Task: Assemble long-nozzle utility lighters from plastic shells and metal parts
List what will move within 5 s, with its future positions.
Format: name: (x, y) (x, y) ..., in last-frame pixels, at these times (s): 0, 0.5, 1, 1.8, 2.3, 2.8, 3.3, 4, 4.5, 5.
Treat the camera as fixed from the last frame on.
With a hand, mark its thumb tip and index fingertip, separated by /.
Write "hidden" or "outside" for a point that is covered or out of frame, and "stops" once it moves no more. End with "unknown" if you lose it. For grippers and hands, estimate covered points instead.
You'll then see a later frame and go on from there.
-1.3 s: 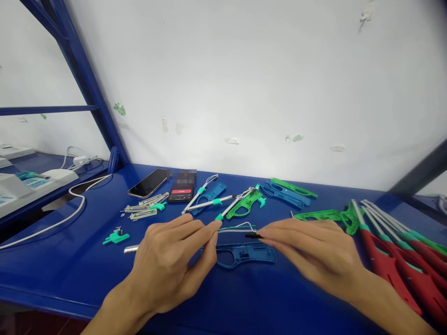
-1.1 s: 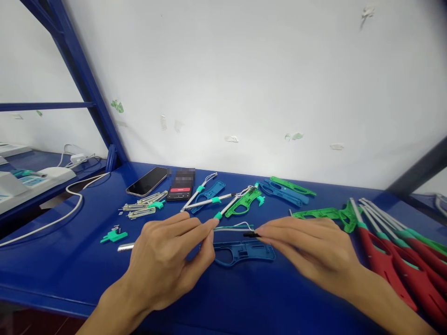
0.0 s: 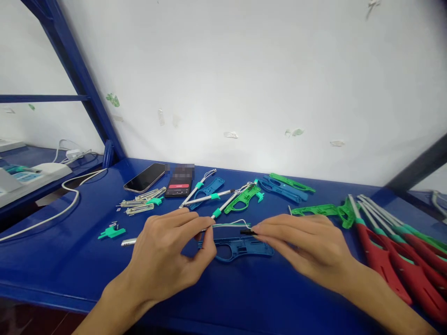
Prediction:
metal nozzle tube with teal collar, wires and igniter: (210, 227) (202, 232) (197, 242) (198, 244) (202, 242) (204, 235) (203, 235) (205, 231) (205, 234) (204, 242)
left hand: (207, 226)/(216, 226) (207, 233)/(211, 236) (199, 241)/(205, 250) (191, 242)/(201, 252) (203, 240)/(206, 251) (203, 236)/(205, 244) (201, 235)/(207, 242) (201, 233)/(208, 237) (197, 236)/(208, 239) (201, 243)/(209, 248)
right hand: (265, 234)/(257, 233) (253, 243)/(244, 240) (246, 250)/(237, 249) (250, 245)/(240, 250) (252, 246)/(243, 252) (252, 245)/(242, 247) (253, 245)/(244, 250) (249, 247)/(242, 245) (250, 250)/(242, 250) (251, 251)/(242, 251)

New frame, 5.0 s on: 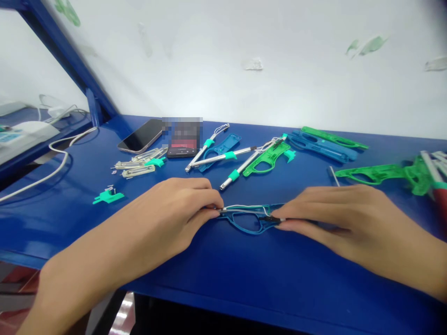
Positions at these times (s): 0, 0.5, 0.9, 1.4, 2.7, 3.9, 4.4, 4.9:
right hand: (286, 223)/(269, 220) (289, 219)/(273, 222) (292, 217)/(275, 225) (288, 219)/(275, 223) (294, 222)/(273, 222) (296, 225)/(277, 222) (292, 232)/(279, 223) (274, 240)/(250, 223)

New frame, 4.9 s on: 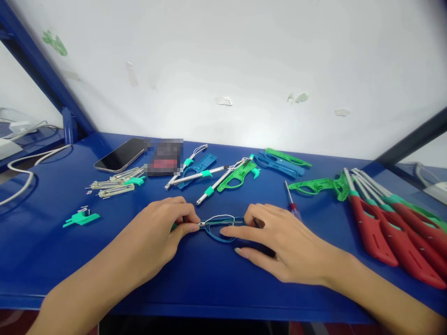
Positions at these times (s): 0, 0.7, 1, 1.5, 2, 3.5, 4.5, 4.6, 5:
metal nozzle tube with teal collar, wires and igniter: (200, 224) (202, 227) (203, 227) (203, 226) (204, 226) (201, 226) (203, 226) (191, 227) (191, 227)
left hand: (196, 219)/(195, 231) (197, 220)/(198, 232) (197, 220)/(198, 232) (198, 220)/(200, 232) (203, 227)/(214, 225) (211, 229)/(214, 238) (206, 224)/(212, 225) unknown
right hand: (239, 246)/(221, 233) (242, 245)/(230, 239) (241, 246)/(232, 242) (236, 234)/(227, 219) (237, 232)/(226, 223) (239, 247)/(231, 226) (258, 213)/(244, 200) (260, 206)/(244, 191) (238, 182)/(233, 187)

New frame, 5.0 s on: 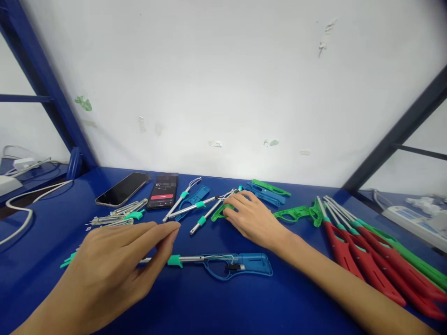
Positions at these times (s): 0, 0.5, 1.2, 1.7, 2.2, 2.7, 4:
green lighter shell half: (225, 208) (251, 196) (248, 236) stops
blue lighter shell cover half: (195, 197) (195, 197) (195, 197) (190, 201) (215, 198) (223, 221) (238, 249)
left hand: (170, 232)/(179, 228) (174, 231)/(184, 230) (173, 231)/(178, 234) (162, 226)/(168, 233) (182, 228)/(184, 212) (191, 232)/(198, 232) (91, 231)/(98, 233)
right hand: (230, 213)/(226, 217) (258, 183)/(257, 183) (233, 199)/(224, 198) (194, 205)/(189, 195) (224, 196)/(205, 196) (244, 216)/(224, 210) (241, 246)/(232, 246)

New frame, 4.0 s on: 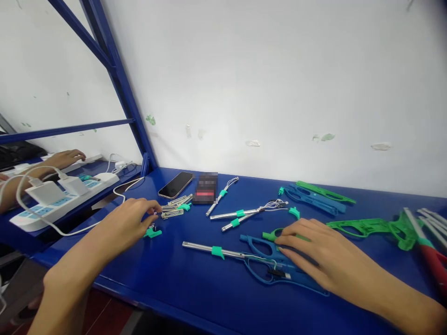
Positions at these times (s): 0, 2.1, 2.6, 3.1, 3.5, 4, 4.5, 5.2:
clear lighter fuel tank: hidden (290, 233) (289, 236) (286, 240) (287, 239) (287, 237) (284, 249) (288, 249)
tiny metal valve part: hidden hidden hidden hidden (162, 211) (230, 224) (253, 236) (263, 241)
right hand: (285, 250)/(275, 248) (282, 231)/(273, 232) (283, 236)/(272, 233) (281, 239)/(271, 236) (281, 239)/(271, 236) (272, 234)/(266, 243) (267, 241)/(270, 263) (271, 231)/(285, 273)

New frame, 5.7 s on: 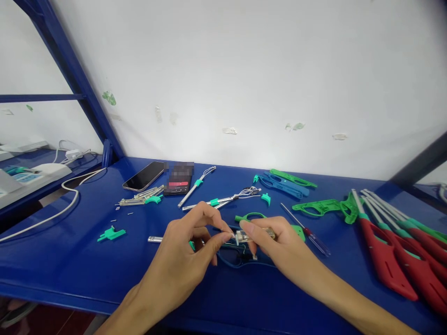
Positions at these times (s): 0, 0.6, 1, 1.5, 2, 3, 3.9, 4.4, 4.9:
metal nozzle tube with teal collar, wires and igniter: (199, 243) (199, 243) (199, 243) (199, 243) (203, 242) (183, 265) stops
blue lighter shell base half: (248, 258) (248, 258) (248, 258) (248, 258) (254, 242) (257, 283) (245, 283) stops
clear lighter fuel tank: (253, 235) (254, 238) (255, 237) (267, 230) (288, 252) (282, 315) (283, 317) (282, 316) (283, 311)
tiny metal valve part: (233, 235) (235, 246) (239, 246) hidden hidden hidden hidden hidden hidden
left hand: (231, 228)/(219, 232) (229, 235)/(196, 258) (233, 237)/(200, 256) (234, 228)/(217, 239) (223, 231)/(245, 228) (214, 282)/(241, 284) (241, 286)/(242, 293) (222, 275)/(244, 274) (233, 253)/(239, 254)
right hand: (239, 220)/(256, 259) (235, 223)/(265, 260) (237, 218)/(256, 251) (253, 235)/(250, 234) (280, 250)/(269, 244) (273, 322)/(261, 314) (271, 325)/(262, 319) (268, 320)/(263, 318) (267, 309)/(265, 314)

